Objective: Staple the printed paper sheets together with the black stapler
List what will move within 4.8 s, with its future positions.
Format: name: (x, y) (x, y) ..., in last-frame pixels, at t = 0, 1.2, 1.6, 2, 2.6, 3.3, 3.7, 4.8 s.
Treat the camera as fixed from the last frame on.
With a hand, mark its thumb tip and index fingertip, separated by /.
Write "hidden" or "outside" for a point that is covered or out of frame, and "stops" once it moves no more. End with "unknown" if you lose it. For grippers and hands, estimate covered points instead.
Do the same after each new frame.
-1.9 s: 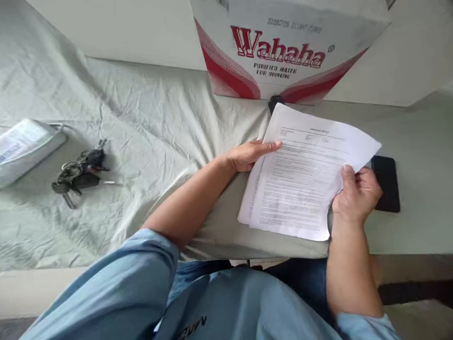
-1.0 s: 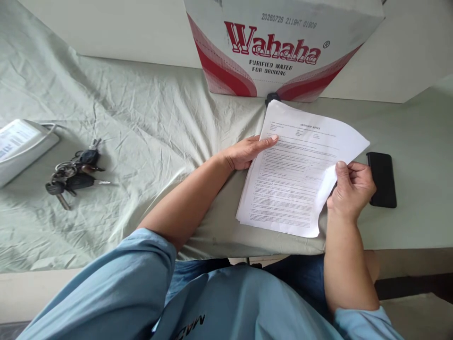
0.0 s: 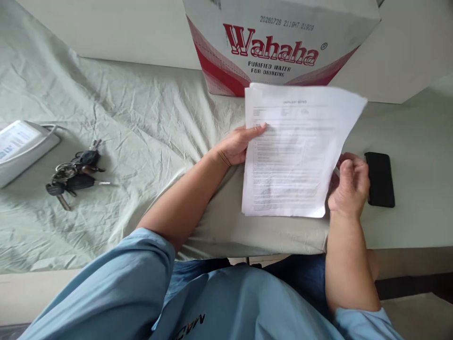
stack of printed paper sheets: (293, 151) (325, 148) (331, 125) (318, 125) (321, 134) (354, 175) (340, 165) (345, 169)
left hand: (268, 124)/(278, 130) (259, 145)/(256, 133) (261, 140)/(259, 128) (258, 115)/(253, 128) (267, 132)/(259, 137) (257, 130)/(266, 128) (262, 133)/(283, 115) (261, 142)/(286, 122)

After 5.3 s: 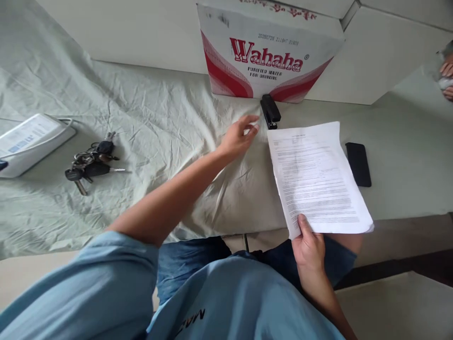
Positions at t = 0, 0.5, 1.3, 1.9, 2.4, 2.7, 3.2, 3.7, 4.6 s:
stack of printed paper sheets: (316, 179) (289, 163) (271, 168) (280, 160) (276, 169) (280, 170) (278, 171) (275, 171) (274, 168)
left hand: (259, 128)/(263, 122) (257, 154)/(253, 161) (241, 145)/(242, 145) (249, 147)/(248, 150) (244, 139)/(252, 147) (241, 136)/(250, 141) (239, 136)/(249, 139) (238, 137)/(252, 143) (245, 144)/(254, 144)
right hand: (300, 212)/(305, 200) (314, 206)/(309, 194) (299, 151)/(305, 149) (318, 146)/(320, 144) (302, 151)/(311, 144) (306, 149)/(313, 145) (309, 150)/(311, 148) (305, 151)/(304, 150) (302, 150)/(302, 148)

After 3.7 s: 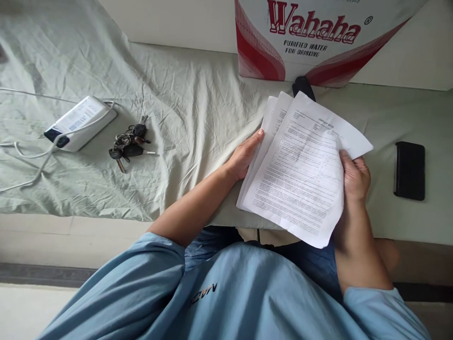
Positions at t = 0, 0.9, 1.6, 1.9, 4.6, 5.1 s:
stack of printed paper sheets: (300, 168) (300, 165) (298, 163) (296, 161) (343, 156) (344, 153)
left hand: (265, 127)/(278, 135) (272, 136)/(280, 136) (268, 134)/(276, 140) (268, 136)/(276, 144) (267, 141)/(264, 147) (269, 145)/(255, 154)
right hand: (341, 149)/(340, 147) (338, 148)/(337, 145) (340, 148)/(340, 148) (341, 146)/(340, 150) (347, 190)/(359, 176) (346, 191)/(357, 175)

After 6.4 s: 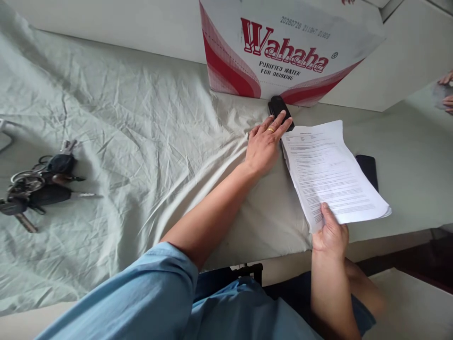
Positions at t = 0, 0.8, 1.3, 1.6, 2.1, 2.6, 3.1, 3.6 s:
stack of printed paper sheets: (329, 174) (322, 192) (332, 199) (285, 198) (285, 189) (286, 188) (285, 191) (283, 188)
left hand: (272, 141)/(292, 118) (277, 125)/(281, 127) unknown
right hand: (323, 201)/(330, 197) (309, 223)/(318, 213) (308, 234)/(315, 219) (309, 244)/(305, 225) (326, 184)/(328, 185) (329, 184)/(327, 182) (327, 183)/(325, 183) (328, 183)/(328, 184)

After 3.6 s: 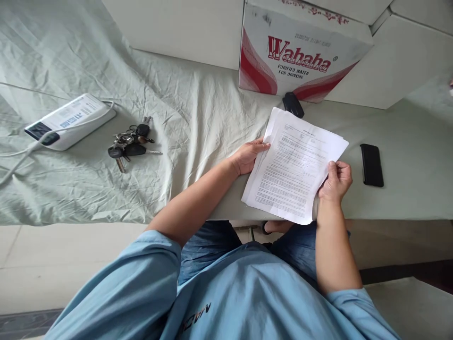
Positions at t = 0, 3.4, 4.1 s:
stack of printed paper sheets: (292, 166) (283, 177) (285, 175)
left hand: (271, 145)/(277, 141) (247, 131)/(250, 133) (254, 133)/(255, 139)
right hand: (332, 161)/(333, 166) (313, 147)/(319, 144) (317, 142)/(316, 145)

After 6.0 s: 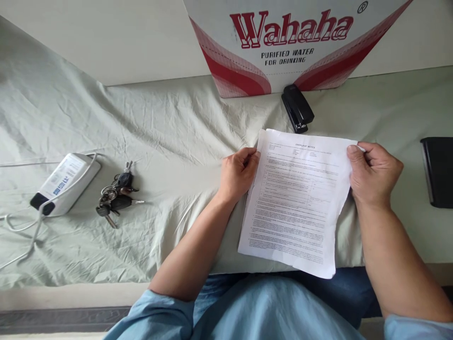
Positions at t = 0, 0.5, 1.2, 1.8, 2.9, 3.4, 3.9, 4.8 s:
stack of printed paper sheets: (295, 200) (295, 200) (295, 201) (291, 199) (303, 157) (317, 208) (351, 174) (371, 171)
left hand: (258, 154)/(260, 158) (254, 154)/(257, 161) (257, 154)/(258, 161) (259, 156)/(254, 165) (235, 138)/(238, 147) (253, 166)/(252, 118) (281, 142)/(277, 144) (285, 128)/(306, 102)
right hand: (347, 150)/(346, 150) (351, 148)/(351, 148) (350, 148)/(349, 147) (348, 144)/(346, 142) (313, 223)/(322, 194) (403, 211)/(417, 191) (371, 201)/(375, 186) (375, 199)/(378, 197)

